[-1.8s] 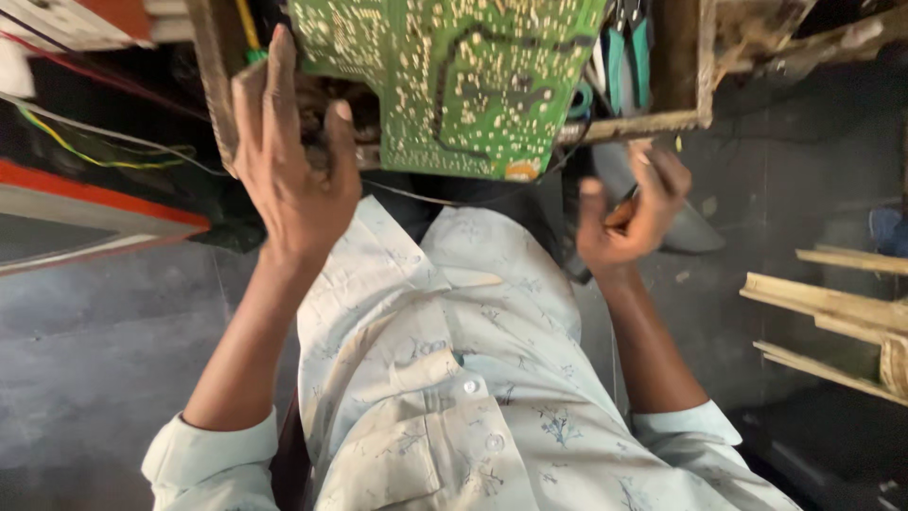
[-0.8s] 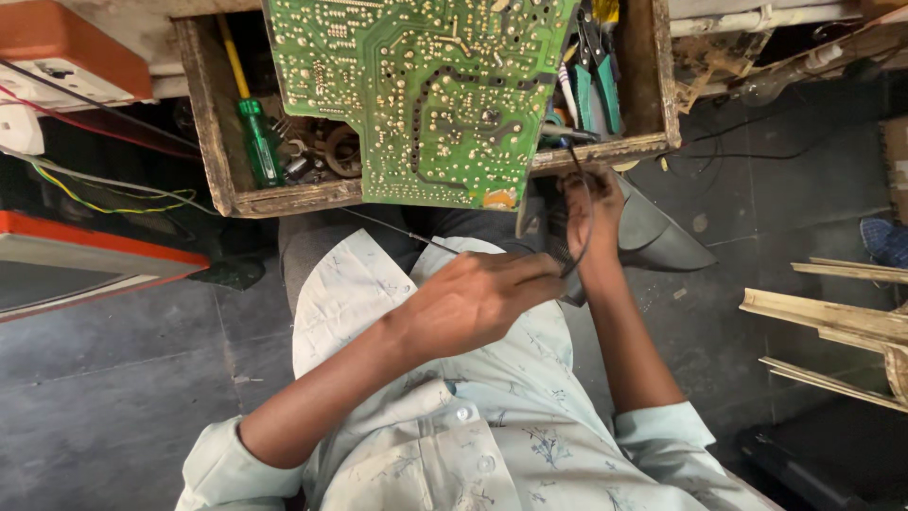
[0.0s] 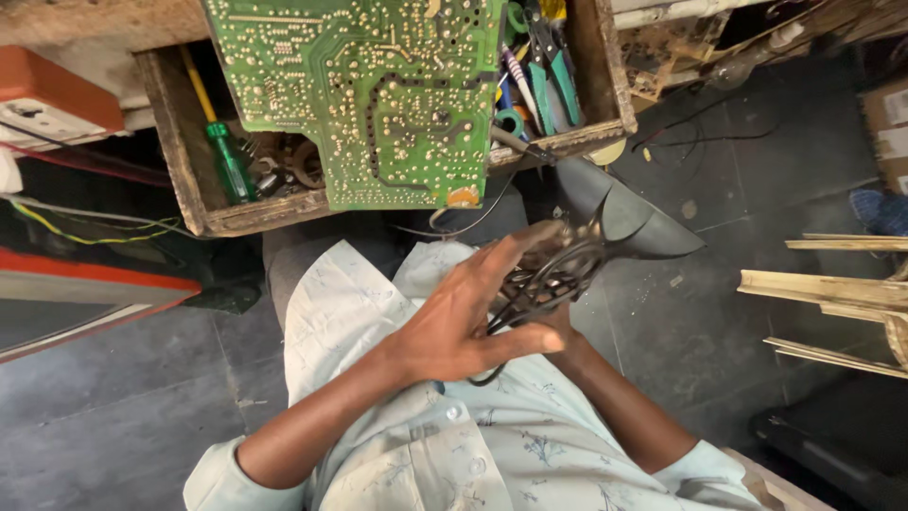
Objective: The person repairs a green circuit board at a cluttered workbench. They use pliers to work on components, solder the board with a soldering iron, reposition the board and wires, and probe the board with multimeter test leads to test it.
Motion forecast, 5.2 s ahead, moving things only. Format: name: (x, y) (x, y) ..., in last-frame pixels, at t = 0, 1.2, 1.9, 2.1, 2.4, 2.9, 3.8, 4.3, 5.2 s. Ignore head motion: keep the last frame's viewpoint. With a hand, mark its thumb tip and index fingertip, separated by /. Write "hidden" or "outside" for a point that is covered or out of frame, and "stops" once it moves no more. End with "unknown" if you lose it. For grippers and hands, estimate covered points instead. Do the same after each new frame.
black power cord with plug: (539, 281) (482, 300) (480, 374) (460, 368) (382, 368) (316, 302) (322, 283) stops
left hand: (552, 337)/(547, 232) (476, 256)/(481, 280) (463, 367)/(497, 331) (419, 360)/(438, 333) outside (39, 211)/(25, 229) (108, 141)/(108, 169) (107, 150)/(111, 189) (95, 148)/(94, 174)
right hand: (518, 284)/(515, 256) (517, 311)/(535, 306) (492, 320)/(472, 311) (474, 360)/(445, 317) (499, 335)/(496, 317) (478, 270)/(476, 263) (478, 253)/(478, 245) stops

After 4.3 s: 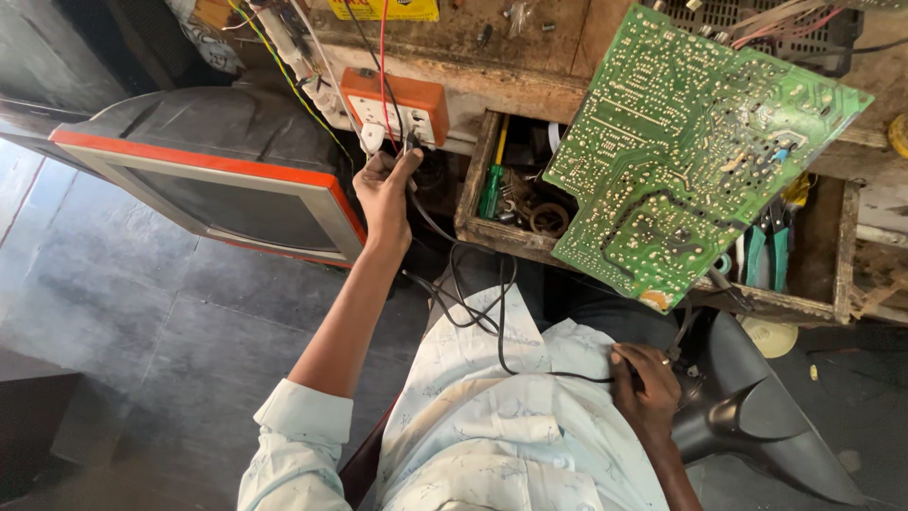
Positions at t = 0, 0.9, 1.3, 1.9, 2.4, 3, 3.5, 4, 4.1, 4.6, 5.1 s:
black power cord with plug: (480, 305) (480, 310) (481, 316) (478, 308) (477, 306) (460, 260) (482, 305) stops
black test probe with taped tip: (726, 287) (726, 287) (726, 287) (726, 287) (726, 287) (726, 287) (726, 287) (727, 294) (721, 293) (740, 421) (660, 386)
left hand: (416, 152)/(402, 174) (413, 148)/(402, 162) (417, 141)/(404, 164) (393, 145)/(381, 151) (443, 188)/(399, 178) (594, 353)/(558, 339) (610, 503)/(632, 501) outside outside (382, 246)/(384, 229) (454, 218)/(433, 182)
right hand: (613, 353)/(617, 346) (613, 356)/(616, 350) (611, 355)/(614, 348) (610, 352)/(612, 345) (610, 351)/(612, 342) (608, 351)/(612, 343) (667, 363)/(670, 357) (728, 312)/(734, 290) (729, 313)/(735, 293) (763, 464)/(779, 465) (685, 408)/(698, 389)

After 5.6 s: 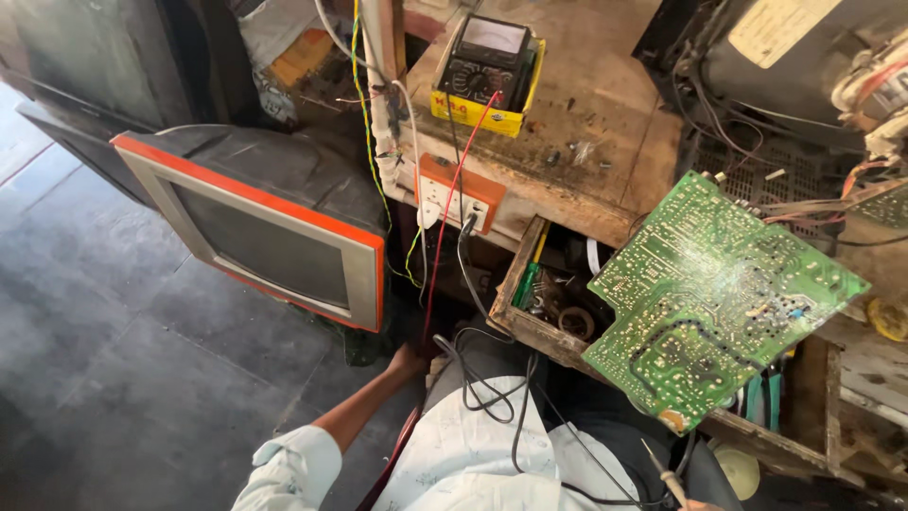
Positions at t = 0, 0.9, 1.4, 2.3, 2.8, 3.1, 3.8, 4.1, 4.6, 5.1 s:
black test probe with taped tip: (671, 483) outside (617, 467) (659, 442) (666, 443) (679, 454) (770, 490) (822, 436) (803, 386) (800, 372)
red test probe with lead: hidden (290, 365) (558, 420) (580, 430) (584, 433) (594, 434) (700, 409) (649, 310) (684, 281) (697, 289)
left hand: (442, 351)/(439, 350) (293, 374)/(309, 344) (555, 484)/(560, 474) (459, 74)/(476, 76) (473, 81)/(469, 62) (480, 82)/(469, 69) (680, 391)/(730, 371) (662, 299)/(702, 285) (723, 298)/(727, 280) (729, 293)/(746, 278)
right hand: (659, 510)/(678, 501) outside (564, 488)/(584, 461) (603, 451)/(623, 447) (610, 456)/(628, 448) (622, 456)/(640, 450) (687, 468)/(735, 468) (800, 438)/(835, 404) (777, 364)/(807, 352) (778, 351)/(806, 346)

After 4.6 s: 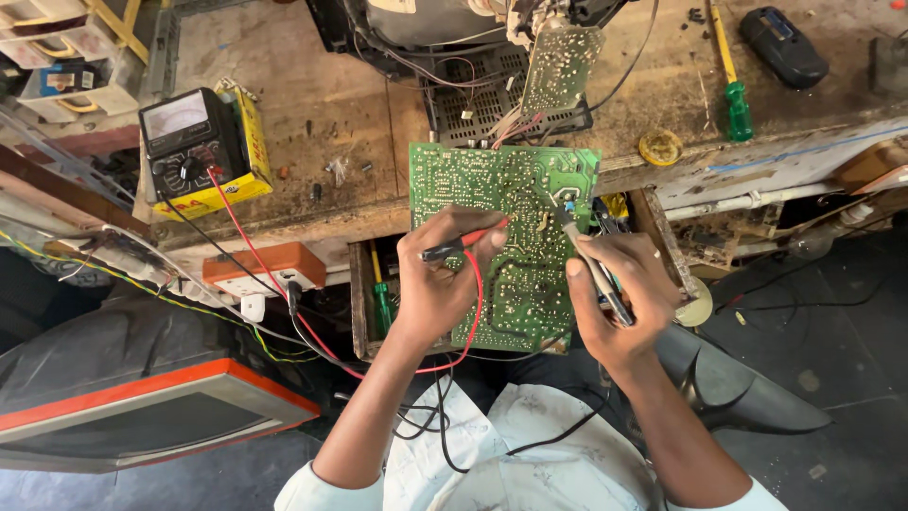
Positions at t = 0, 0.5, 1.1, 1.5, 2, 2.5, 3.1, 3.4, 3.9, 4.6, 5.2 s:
black test probe with taped tip: (596, 270) (589, 259) (579, 255) (580, 251) (575, 244) (584, 232) (588, 227) (584, 226) (587, 227) stops
red test probe with lead: (465, 240) (483, 238) (486, 237) (485, 237) (487, 239) (500, 230) (507, 226) stops
left hand: (503, 234)/(496, 217) (510, 223)/(510, 204) (504, 230)/(512, 200) (501, 232)/(512, 201) (496, 236)/(509, 206) (506, 233)/(518, 205) stops
right hand: (577, 259)/(587, 237) (571, 248)/(584, 232) (562, 246)/(573, 228) (561, 241)/(570, 224) (555, 233)/(563, 214) (565, 226)/(572, 211) (575, 221)/(579, 209) (571, 222)/(579, 209) (574, 223)/(579, 207) (579, 220)/(581, 207) (582, 220)/(583, 204)

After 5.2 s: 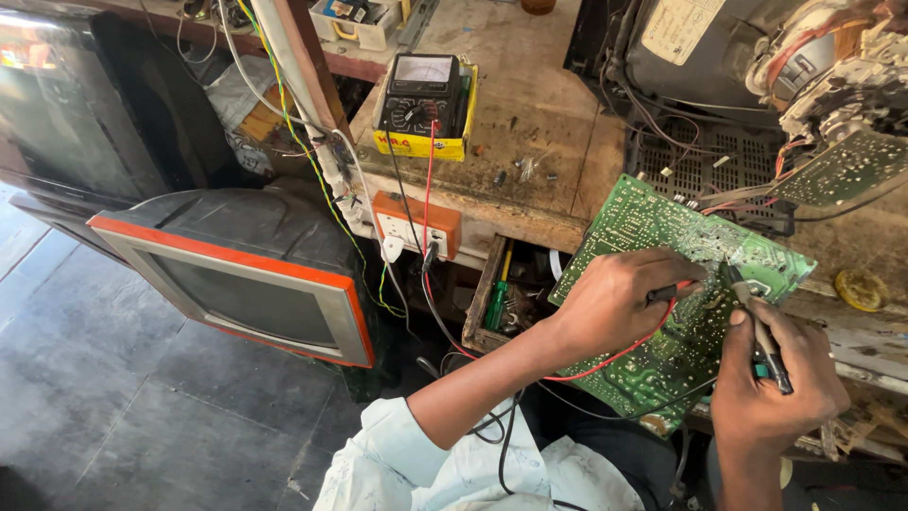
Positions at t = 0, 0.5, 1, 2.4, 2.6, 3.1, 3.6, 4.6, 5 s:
black test probe with taped tip: (758, 329) (774, 338) (750, 339) (743, 335) (742, 342) (743, 336) (742, 338) outside outside
red test probe with lead: (671, 291) (670, 291) (651, 270) (662, 268) (664, 270) (667, 269) (666, 269) (597, 488) outside
left hand: (672, 295)/(702, 275) (660, 305)/(694, 273) (673, 275)/(684, 253) (677, 275)/(694, 250) (659, 280)/(697, 261) (663, 279)/(702, 252) (664, 274)/(698, 252) (573, 479)/(638, 451) (494, 478)/(520, 456)
right hand: (748, 320)/(760, 306) (758, 323)/(774, 314) (726, 320)/(744, 309) (716, 318)/(735, 304) (720, 318)/(736, 309) (724, 319)/(739, 310) (717, 317)/(736, 309) (594, 481)/(604, 460) outside

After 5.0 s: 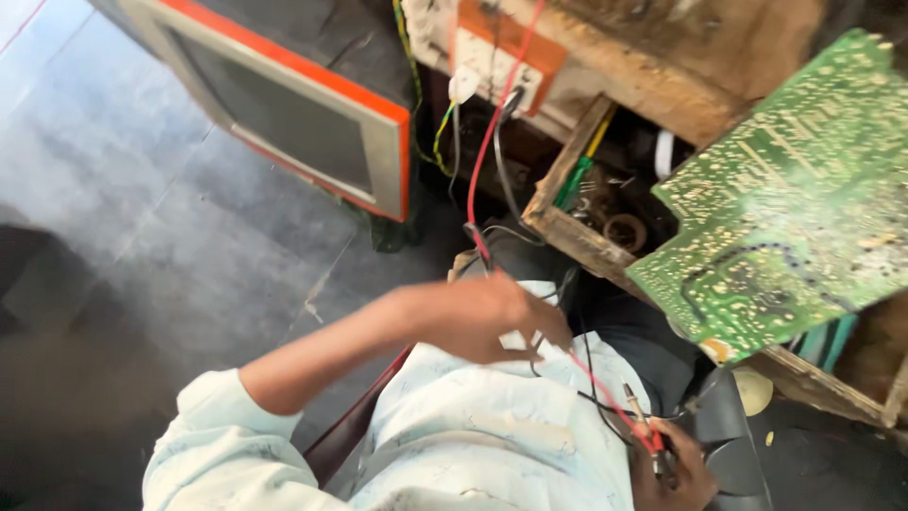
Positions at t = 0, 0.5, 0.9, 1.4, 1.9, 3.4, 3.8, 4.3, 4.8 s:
black test probe with taped tip: (645, 429) (677, 429) (668, 437) (661, 410) stops
red test probe with lead: (655, 449) (707, 442) (680, 443) (664, 431) stops
grey cable with RCA plugs: hidden hidden hidden (442, 222) (402, 290) (386, 299) (350, 358) (352, 399) (387, 287)
left hand: (528, 359)/(560, 346) (445, 247)/(444, 244) (471, 234)/(471, 216) (455, 252)/(463, 247) (405, 293)/(408, 304) (275, 228)/(257, 227) (194, 197)/(239, 202) (426, 164)/(490, 214) (599, 327)/(617, 289)
right hand: (639, 431)/(658, 423) (689, 428)/(687, 422) (668, 443)/(690, 426) (699, 459)/(700, 431) (510, 372)/(497, 351) (487, 291)/(456, 308) (457, 340)/(448, 371) (529, 316)/(544, 271) (592, 323)/(591, 304)

